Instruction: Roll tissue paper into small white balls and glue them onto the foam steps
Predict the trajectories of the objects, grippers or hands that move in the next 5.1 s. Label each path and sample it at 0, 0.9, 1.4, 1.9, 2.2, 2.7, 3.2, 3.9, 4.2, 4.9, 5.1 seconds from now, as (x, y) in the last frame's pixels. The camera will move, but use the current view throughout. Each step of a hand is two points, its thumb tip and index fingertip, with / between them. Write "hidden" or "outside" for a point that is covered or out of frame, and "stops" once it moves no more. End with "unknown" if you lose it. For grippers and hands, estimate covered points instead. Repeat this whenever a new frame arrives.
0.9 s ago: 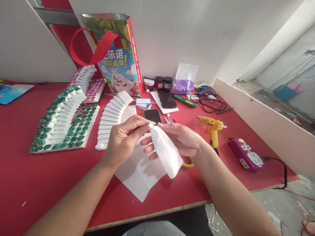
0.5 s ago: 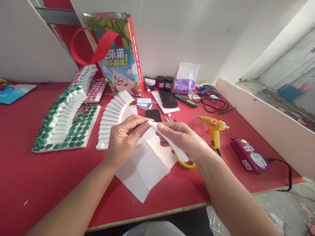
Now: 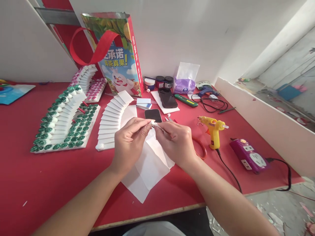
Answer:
white tissue paper piece: (154, 125) (166, 148) (160, 134) (154, 124) (156, 125) (165, 140) (167, 146) (154, 126) (152, 122) (156, 125) (154, 124)
left hand: (152, 125)/(156, 123) (148, 123)/(152, 124) (150, 124)/(154, 124) (150, 128)/(158, 120) (152, 128)/(159, 121) (150, 126)/(157, 124) (149, 128)/(155, 126) (152, 126)/(157, 124) (152, 125)/(155, 123) (155, 128)/(162, 122) (154, 127)/(160, 122)
right hand: (156, 127)/(155, 137) (161, 115)/(147, 130) (154, 125)/(153, 130) (155, 127)/(154, 131) (157, 127)/(156, 129) (163, 117)/(155, 130) (154, 128)/(151, 134) (153, 127)/(154, 134) (155, 126)/(157, 135) (158, 127)/(158, 136) (156, 126)/(157, 137)

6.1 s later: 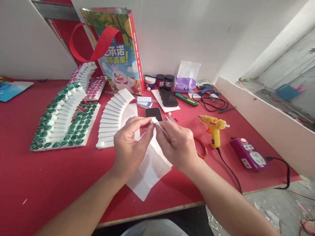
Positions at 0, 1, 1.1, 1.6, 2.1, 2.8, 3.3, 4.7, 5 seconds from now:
white tissue paper piece: (156, 122) (166, 132) (154, 122) (158, 122) (157, 124) (168, 133) (166, 134) (154, 122) (155, 121)
right hand: (159, 127)/(161, 138) (159, 122)/(150, 126) (158, 124)/(149, 125) (161, 126)/(158, 136) (161, 127)/(157, 134) (160, 118)/(159, 131) (159, 119)/(158, 132) (156, 125)/(147, 126) (160, 126)/(159, 135)

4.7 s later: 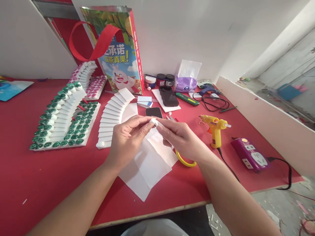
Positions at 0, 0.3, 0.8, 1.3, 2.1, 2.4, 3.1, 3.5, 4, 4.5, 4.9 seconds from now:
white tissue paper piece: (155, 122) (155, 121) (158, 123) (166, 132) (156, 122) (158, 123) (165, 126) (161, 130) (156, 124) stops
right hand: (157, 125)/(147, 126) (160, 126)/(159, 135) (163, 127)/(160, 136) (164, 111)/(154, 132) (158, 126)/(156, 131) (160, 126)/(157, 130) (167, 110)/(153, 126) (158, 124)/(156, 133) (157, 127)/(153, 132) (160, 128)/(153, 129) (159, 124)/(156, 130)

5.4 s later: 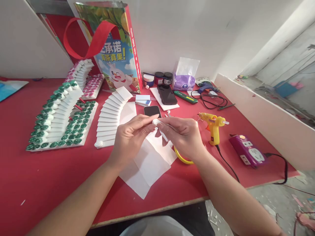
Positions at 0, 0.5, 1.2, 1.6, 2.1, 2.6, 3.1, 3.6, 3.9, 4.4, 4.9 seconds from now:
white tissue paper piece: (157, 124) (165, 127) (152, 119) (154, 119) (155, 123) (155, 120) (154, 123) (158, 125) (157, 123) (152, 119) (157, 120)
right hand: (157, 125)/(152, 128) (160, 114)/(151, 125) (156, 122)/(151, 122) (157, 124)/(156, 135) (159, 126)/(157, 133) (158, 125)/(156, 134) (159, 125)/(155, 131) (163, 112)/(151, 123) (161, 117)/(157, 125) (156, 121)/(154, 124) (159, 124)/(155, 131)

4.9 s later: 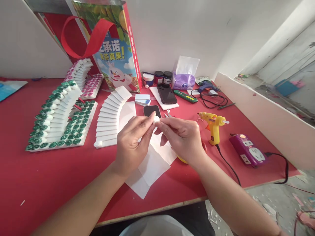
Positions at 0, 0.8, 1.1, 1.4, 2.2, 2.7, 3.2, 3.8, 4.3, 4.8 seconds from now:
white tissue paper piece: (156, 120) (155, 122) (153, 121) (154, 121) (153, 124) (151, 121) (154, 125) (154, 125) (151, 127) (153, 124)
left hand: (155, 125)/(161, 115) (153, 122)/(156, 118) (155, 123)/(156, 119) (156, 124)/(156, 118) (157, 129)/(154, 125) (155, 123)/(152, 120) (158, 129)/(153, 126) (159, 129)/(154, 126) (158, 131)/(153, 130) (156, 128)/(158, 122)
right hand: (158, 124)/(155, 131) (161, 114)/(153, 124) (154, 122)/(154, 126) (158, 125)/(157, 128) (158, 127)/(154, 130) (148, 136)/(155, 128) (151, 136)/(158, 126) (157, 127)/(157, 127) (156, 128)/(155, 132) (155, 123)/(156, 126)

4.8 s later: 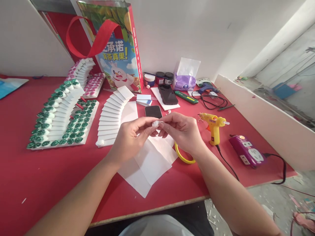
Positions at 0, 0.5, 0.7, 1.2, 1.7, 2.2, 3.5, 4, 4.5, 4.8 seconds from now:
yellow hot glue gun: (214, 124) (214, 124) (214, 124) (214, 122) (195, 123) (189, 128) (185, 130) (191, 127) (194, 127) (191, 128)
left hand: (159, 128)/(161, 122) (160, 127)/(158, 123) (161, 130)/(158, 127) (159, 127)/(156, 126) (155, 122)/(151, 121) (156, 123)/(152, 122) (156, 123)/(152, 121) (156, 123)/(153, 121) stops
right hand: (158, 124)/(159, 126) (177, 115)/(184, 128) (207, 138)/(230, 153) (202, 126)/(215, 135) (189, 127)/(185, 137) (179, 133)/(178, 143) (175, 135)/(180, 147) (179, 132)/(181, 143) (183, 134)/(183, 143) (180, 135)/(180, 145)

